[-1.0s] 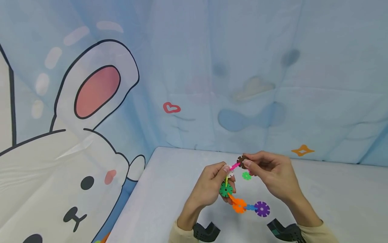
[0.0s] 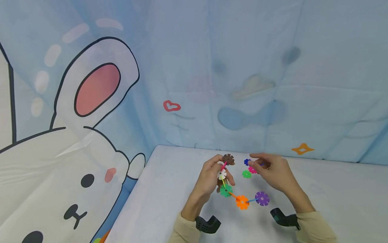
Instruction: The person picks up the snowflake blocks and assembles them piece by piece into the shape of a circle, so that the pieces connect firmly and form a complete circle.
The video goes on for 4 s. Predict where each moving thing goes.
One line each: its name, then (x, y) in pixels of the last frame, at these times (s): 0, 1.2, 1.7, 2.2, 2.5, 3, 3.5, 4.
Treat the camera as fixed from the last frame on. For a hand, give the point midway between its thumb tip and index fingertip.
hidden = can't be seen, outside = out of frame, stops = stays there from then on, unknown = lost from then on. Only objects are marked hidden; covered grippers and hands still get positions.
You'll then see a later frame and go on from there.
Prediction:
multicolored snowflake block chain: (227, 191) (226, 192) (225, 194) (225, 194) (226, 196) (229, 198) (226, 193) (224, 196)
brown snowflake block: (228, 160) (229, 161) (230, 163) (230, 162) (232, 163) (234, 166) (227, 163) (229, 165)
light green snowflake block: (247, 174) (253, 178) (246, 158) (242, 161) (241, 163) (241, 163) (236, 159) (236, 162)
right hand: (258, 160) (259, 178) (256, 160) (253, 162) (252, 163) (253, 164) (262, 165) (261, 173)

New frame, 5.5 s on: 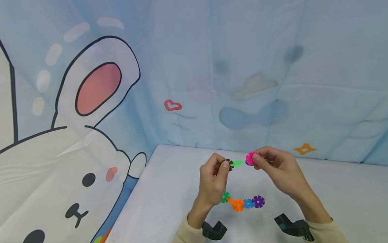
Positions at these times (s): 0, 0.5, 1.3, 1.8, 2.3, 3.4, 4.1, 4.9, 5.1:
multicolored snowflake block chain: (226, 197) (230, 198) (231, 198) (230, 193) (233, 198) (237, 199) (239, 203) (242, 208) (242, 208)
light green snowflake block: (238, 163) (239, 166) (238, 167) (218, 162) (216, 164) (220, 165) (225, 166) (228, 169) (228, 170)
pink snowflake block: (251, 159) (251, 163) (247, 165) (227, 154) (220, 156) (225, 158) (230, 159) (233, 163) (233, 163)
dark blue snowflake block: (250, 162) (250, 162) (250, 162) (250, 162) (248, 161) (257, 166) (243, 159) (242, 162) (242, 163)
left hand: (237, 165) (239, 168) (240, 167) (227, 162) (226, 162) (233, 159) (237, 160) (240, 163) (240, 163)
right hand: (260, 158) (261, 163) (257, 165) (273, 153) (257, 168) (265, 170) (256, 159) (254, 162) (254, 164)

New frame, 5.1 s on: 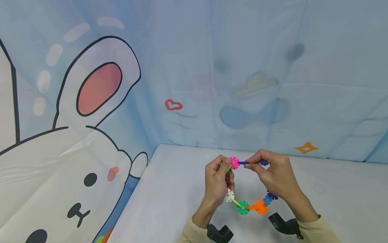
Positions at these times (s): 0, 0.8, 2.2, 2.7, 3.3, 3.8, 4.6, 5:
multicolored snowflake block chain: (243, 208) (235, 207) (238, 207) (238, 206) (238, 203) (238, 200) (242, 198) (245, 206)
light green snowflake block: (229, 169) (226, 169) (223, 171) hidden hidden hidden hidden (229, 178)
pink snowflake block: (234, 163) (231, 163) (229, 165) (229, 164) (232, 166) (232, 167) (234, 167) (232, 171)
dark blue snowflake block: (264, 163) hidden (260, 174) (250, 160) (250, 163) (250, 161) (247, 163) (244, 163)
right hand: (255, 163) (256, 160) (270, 173) (261, 158) (261, 161) (262, 160) (258, 163) (256, 161)

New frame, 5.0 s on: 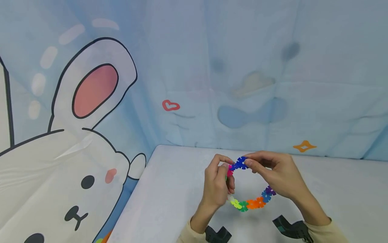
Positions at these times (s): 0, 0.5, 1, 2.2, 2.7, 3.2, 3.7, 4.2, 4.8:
multicolored snowflake block chain: (243, 206) (246, 207) (254, 209) (253, 212) (254, 209) (257, 209) (257, 205) (256, 195) (259, 199)
pink snowflake block: (230, 171) (224, 170) (225, 173) (226, 175) (227, 175) (224, 175) (222, 174) (219, 173) (212, 180)
dark blue snowflake block: (235, 167) (227, 164) (225, 166) hidden hidden hidden hidden hidden hidden
dark blue snowflake block: (242, 163) (235, 160) (231, 160) (234, 162) (235, 162) (238, 164) (233, 161) (222, 156) (233, 167)
green snowflake block: hidden (277, 165) (277, 166) (251, 158) (247, 163) (246, 164) (243, 161) (233, 154) (244, 169)
left hand: (239, 164) (237, 159) (236, 162) (241, 162) (241, 163) (245, 165) (240, 162) (230, 159) (238, 169)
right hand: (254, 160) (283, 155) (286, 165) (263, 160) (260, 165) (258, 166) (262, 157) (274, 160) (272, 167)

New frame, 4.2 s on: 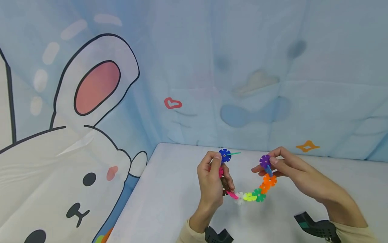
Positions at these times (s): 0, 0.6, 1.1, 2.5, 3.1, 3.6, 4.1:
multicolored snowflake block chain: (259, 195) (262, 199) (265, 198) (259, 221) (246, 202) (253, 188) hidden
brown snowflake block: (225, 187) (227, 195) hidden (230, 197) (233, 175) (250, 166) hidden
light green snowflake block: hidden hidden hidden hidden (237, 171) (257, 164) hidden
pink snowflake block: (221, 172) (215, 179) (216, 182) (233, 184) (243, 167) (263, 163) hidden
dark blue snowflake block: hidden hidden hidden (239, 178) (251, 169) (269, 166) hidden
dark blue snowflake block: (225, 155) (236, 167) (236, 169) (248, 176) (259, 171) (275, 170) hidden
green snowflake block: (235, 153) (247, 168) (248, 170) hidden (265, 180) (278, 175) hidden
left hand: (233, 158) (241, 168) (242, 170) (250, 169) (242, 159) (252, 174) unknown
right hand: (277, 159) (276, 167) (275, 170) (259, 168) (269, 168) (289, 166) unknown

